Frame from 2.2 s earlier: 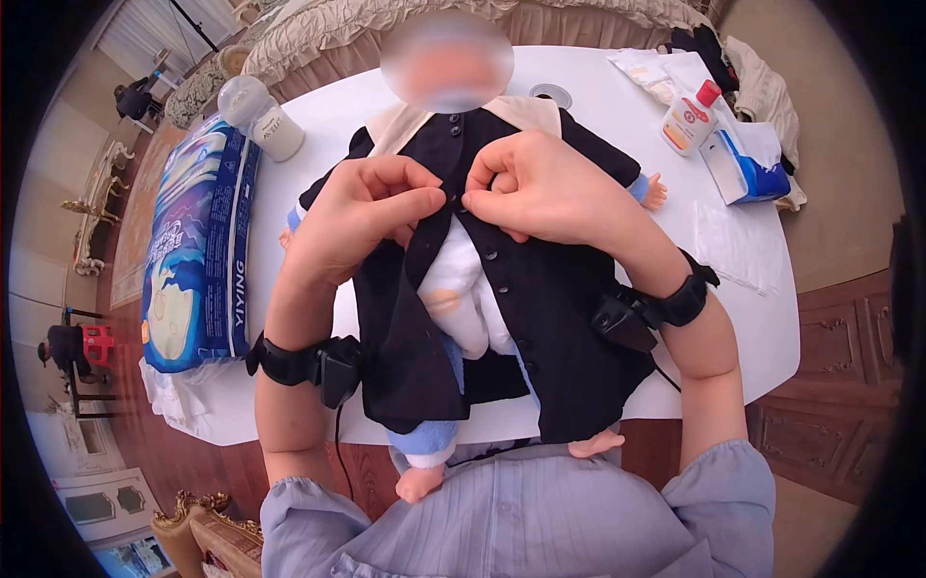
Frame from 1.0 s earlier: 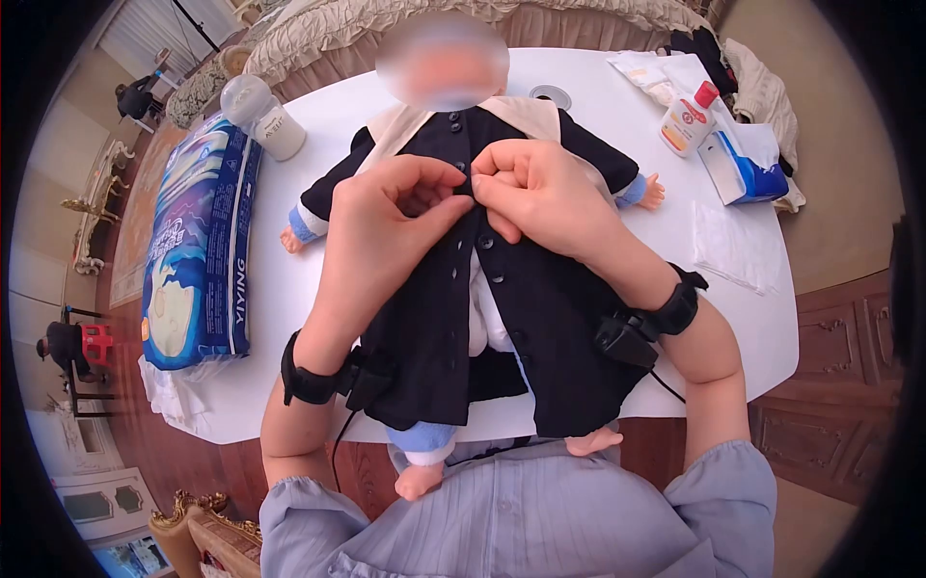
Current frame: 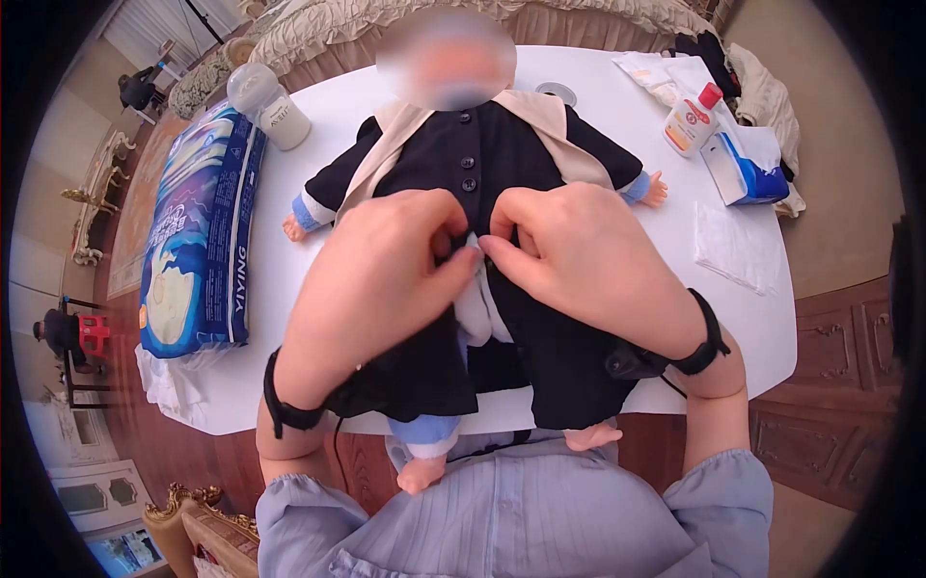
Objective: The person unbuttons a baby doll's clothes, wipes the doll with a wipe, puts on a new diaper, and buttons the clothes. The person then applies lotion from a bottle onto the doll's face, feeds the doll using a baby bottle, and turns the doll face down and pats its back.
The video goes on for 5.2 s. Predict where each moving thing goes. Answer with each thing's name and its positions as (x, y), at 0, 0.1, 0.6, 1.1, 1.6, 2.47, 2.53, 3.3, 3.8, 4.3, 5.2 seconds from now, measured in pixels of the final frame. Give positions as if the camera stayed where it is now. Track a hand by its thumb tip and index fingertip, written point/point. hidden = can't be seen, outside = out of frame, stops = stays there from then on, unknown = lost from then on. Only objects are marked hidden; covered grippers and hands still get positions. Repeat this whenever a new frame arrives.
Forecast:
black buttoned doll garment with cream collar: (472, 224) (472, 220) (474, 217) (481, 237) (478, 245) (494, 279) (497, 274) (504, 262) (477, 250) (482, 268) (491, 290)
left hand: (467, 246)/(439, 237) (454, 246)/(439, 229) (461, 242)/(453, 244) (468, 238)/(462, 238) (467, 223)/(462, 225) (481, 244)/(483, 221) (478, 240)/(481, 219) (519, 281)/(472, 264) (466, 264)/(456, 268) (472, 273)/(463, 271) (467, 271)/(468, 248)
right hand: (492, 249)/(520, 242) (492, 244)/(519, 236) (500, 243)/(521, 235) (504, 244)/(517, 247) (487, 226)/(503, 235) (496, 229)/(498, 236) (496, 227)/(498, 235) (538, 252)/(543, 243) (496, 275)/(513, 265) (500, 267)/(512, 275) (496, 259)/(503, 273)

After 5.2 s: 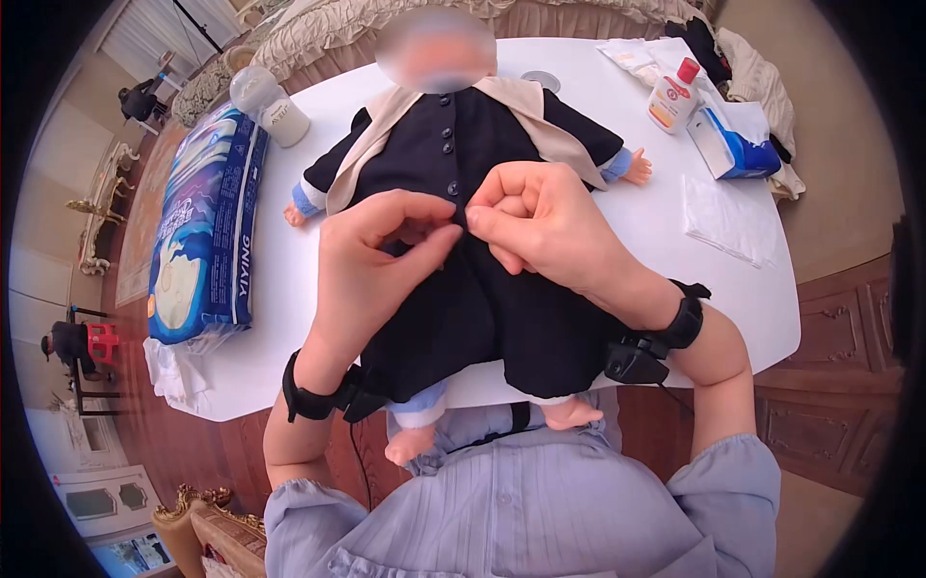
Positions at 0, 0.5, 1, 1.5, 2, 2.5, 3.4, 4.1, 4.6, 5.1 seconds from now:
black buttoned doll garment with cream collar: (467, 249) (467, 250) (473, 248) (462, 247) (459, 247) (459, 249) (456, 255) (461, 254) (463, 248) (474, 277)
left hand: (446, 234)/(445, 212) (448, 231)/(449, 214) (482, 281)/(447, 267) (437, 295)/(437, 281) (442, 295)/(440, 295) (446, 299)/(443, 296) (443, 302)/(441, 292) (449, 300)/(454, 284) (461, 291)/(456, 275) (466, 290)/(448, 269)
right hand: (469, 218)/(478, 232) (472, 212)/(472, 226) (499, 258)/(507, 250) (498, 302)/(515, 303) (504, 305)/(521, 300) (490, 302)/(497, 288) (482, 296)/(497, 296) (480, 289)/(494, 296) (474, 282)/(479, 287) (486, 261)/(478, 268)

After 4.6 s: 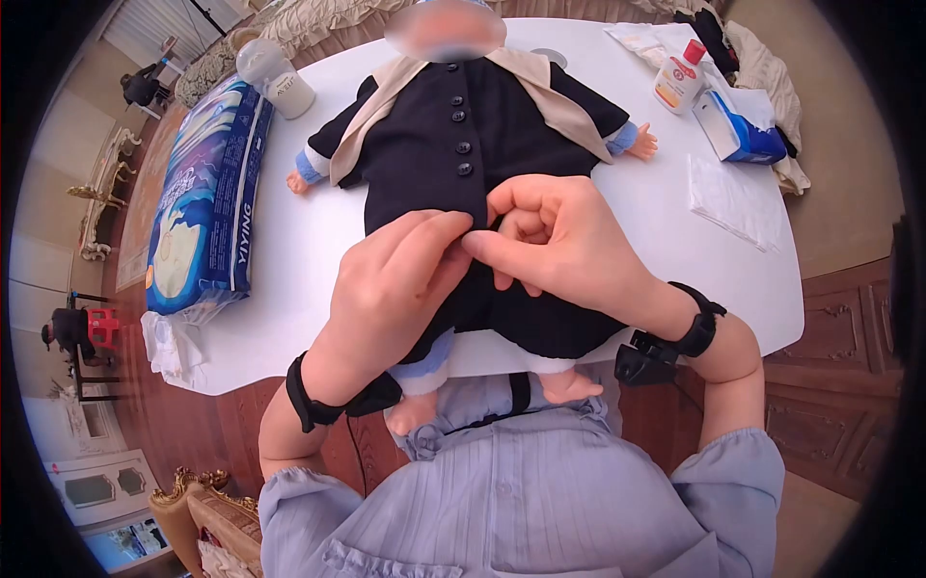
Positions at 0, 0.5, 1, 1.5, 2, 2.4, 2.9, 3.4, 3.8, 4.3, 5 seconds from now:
black buttoned doll garment with cream collar: (469, 199) (479, 230) (462, 220) (466, 214) (456, 229) (453, 221) (459, 226) (460, 232) (465, 230) (468, 224) (470, 220)
left hand: (465, 244)/(461, 225) (471, 243)/(452, 223) (444, 250)/(433, 236) (427, 230)/(431, 234) (447, 278)/(439, 277) (423, 283)/(424, 277) (449, 291)/(447, 283) (439, 290)/(445, 274) (459, 293)/(459, 271) (457, 285)/(463, 265) (461, 276)/(463, 255)
right hand: (479, 233)/(484, 240) (492, 212)/(483, 221) (501, 258)/(502, 245) (470, 268)/(491, 266) (480, 273)/(489, 271) (478, 278)/(490, 278) (477, 279)/(493, 281) (474, 283)/(490, 286) (479, 285)/(492, 288) (485, 278)/(495, 284) (482, 267)/(490, 278)

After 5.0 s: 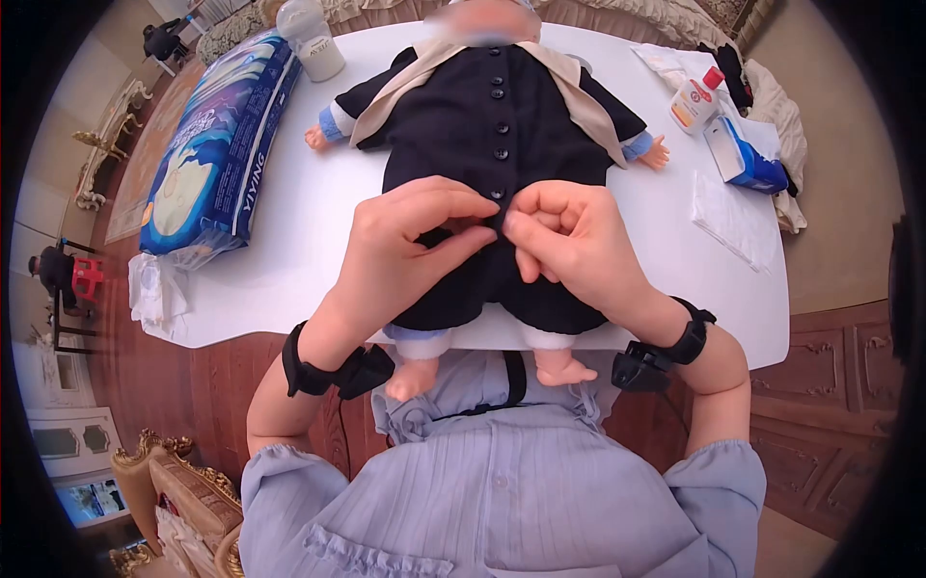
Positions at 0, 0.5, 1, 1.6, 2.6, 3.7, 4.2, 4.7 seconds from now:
black buttoned doll garment with cream collar: (499, 182) (493, 177) (490, 175) (496, 169) (509, 130) stops
white lotion bottle with red cap: (696, 103) (696, 103) (696, 103) (696, 103) (696, 103) (573, 56) (552, 88) (595, 75)
left hand: (482, 235)/(488, 213) (477, 236)/(483, 214) (430, 164)/(430, 159) (386, 58)/(372, 64) (535, 300)/(591, 222) outside outside/(503, 3) (501, 31)/(536, 40)
right hand: (506, 226)/(510, 239) (500, 229)/(502, 242) (541, 175)/(546, 185) (589, 50)/(596, 77) (703, 117)/(726, 111) (557, 74)/(557, 43) (548, 114)/(550, 78) (627, 77)/(612, 42)

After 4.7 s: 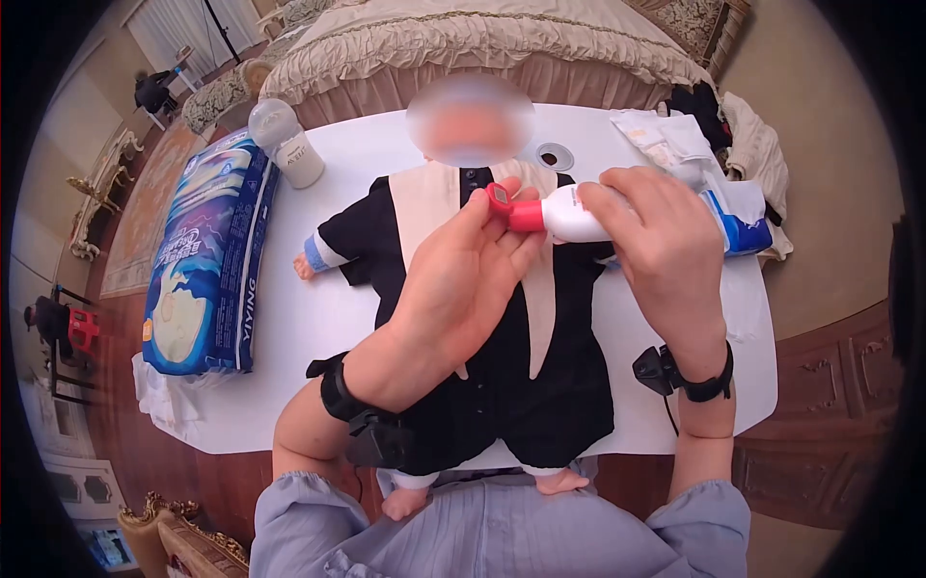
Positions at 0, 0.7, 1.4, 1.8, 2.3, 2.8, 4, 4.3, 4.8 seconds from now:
white lotion bottle with red cap: (579, 214) (542, 257) (615, 164) (665, 175) stops
left hand: (480, 186)/(517, 181) (544, 213)/(509, 128) (521, 181)/(509, 128) (489, 173)/(524, 174) (421, 129)/(537, 129) (433, 98)/(421, 70) (460, 161)/(444, 111) (466, 160)/(443, 113) (463, 165)/(437, 124)
right hand: (612, 228)/(599, 194) (539, 291)/(538, 243) (604, 166)/(607, 153) (652, 169)/(677, 162) (463, 285)/(478, 142) (496, 112)/(514, 66) (473, 165)/(494, 115) (471, 154)/(490, 107) (472, 169)/(494, 118)

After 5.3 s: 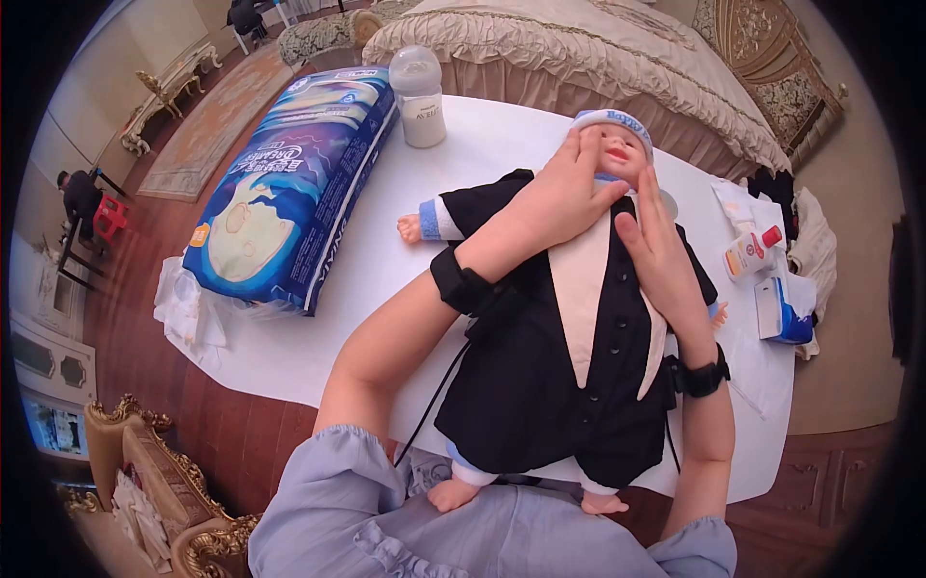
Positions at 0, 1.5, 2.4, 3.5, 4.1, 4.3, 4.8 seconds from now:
baby bottle with milk: (421, 110) (580, 225) (557, 227) (552, 236) (589, 203) (594, 205) (620, 195)
clear baby bottle cap: (414, 69) (719, 177) (657, 189) (645, 198) (558, 93) (598, 114) (441, 75)
left hand: (618, 186)/(601, 139) (752, 272)/(688, 93) (709, 208)/(620, 121) (703, 230)/(616, 132) (423, 24)/(460, 34) (539, 34)/(588, 59) (473, 68)/(423, 61)
right hand: (621, 213)/(649, 167) (630, 299)/(677, 207) (608, 289)/(672, 210) (600, 299)/(675, 217) (618, 276)/(665, 207) (613, 271)/(658, 203) (624, 258)/(664, 205)

